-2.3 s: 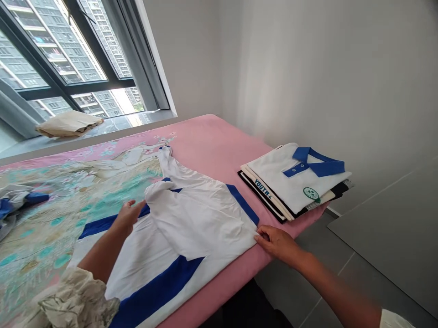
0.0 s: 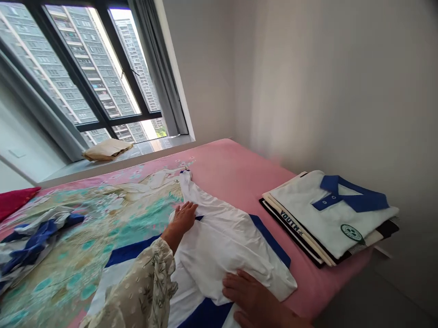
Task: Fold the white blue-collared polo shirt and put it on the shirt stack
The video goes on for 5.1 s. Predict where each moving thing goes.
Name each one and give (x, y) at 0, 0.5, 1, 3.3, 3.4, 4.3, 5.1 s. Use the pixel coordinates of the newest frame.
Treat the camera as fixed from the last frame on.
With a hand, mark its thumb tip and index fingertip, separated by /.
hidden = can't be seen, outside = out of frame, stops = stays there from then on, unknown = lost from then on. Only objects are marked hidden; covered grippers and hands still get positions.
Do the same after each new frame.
white polo shirt with blue collar and side panels: (198, 260) (194, 274) (195, 293) (193, 303) (194, 302) (185, 311) (195, 295)
left hand: (192, 214)/(198, 208) (146, 218)/(149, 210) outside outside outside unknown
right hand: (241, 319)/(223, 296) (240, 319)/(223, 293) (239, 327)/(224, 304) outside/(233, 305) outside/(233, 305) outside/(228, 308) outside/(237, 304)

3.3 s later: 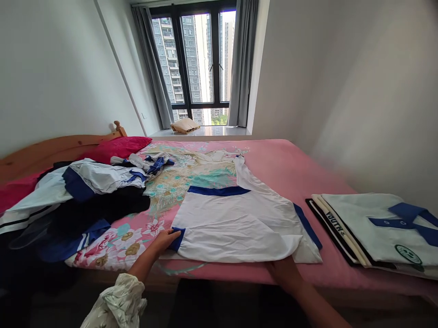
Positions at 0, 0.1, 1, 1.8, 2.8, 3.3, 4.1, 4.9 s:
right hand: (264, 255)/(264, 236) (265, 256)/(264, 236) (263, 253)/(261, 235) (272, 253)/(269, 233) (308, 238)/(301, 235) (255, 218)/(249, 215) (240, 209)/(239, 204) (308, 245)/(296, 227)

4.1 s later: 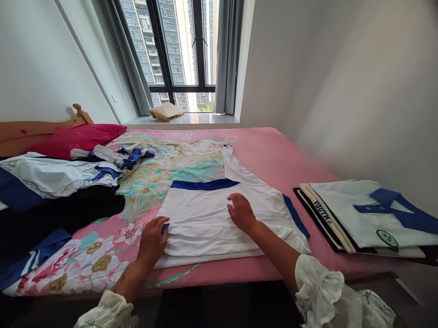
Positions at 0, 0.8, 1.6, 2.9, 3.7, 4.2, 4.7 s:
left hand: (167, 226)/(170, 219) (224, 219)/(233, 211) (241, 204)/(241, 199) (195, 240)/(196, 223) (173, 246)/(171, 228) (131, 299)/(122, 282) (130, 311)/(135, 291)
right hand: (228, 206)/(226, 201) (296, 237)/(284, 220) (299, 233)/(290, 226) (283, 244)/(284, 227) (228, 231)/(226, 216) stops

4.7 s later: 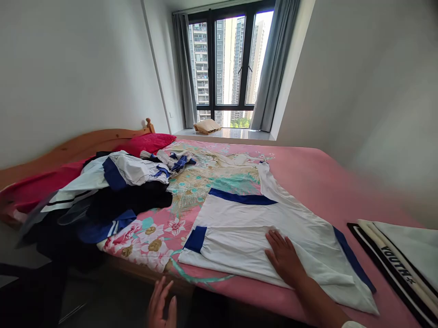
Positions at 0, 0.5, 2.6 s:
white polo shirt with blue collar and side panels: (264, 239) (263, 234) (246, 211)
left hand: (178, 289)/(181, 274) (230, 236)/(231, 225) (213, 190)/(217, 189)
right hand: (267, 250)/(266, 235) (268, 247)/(265, 232) (273, 169)/(273, 171)

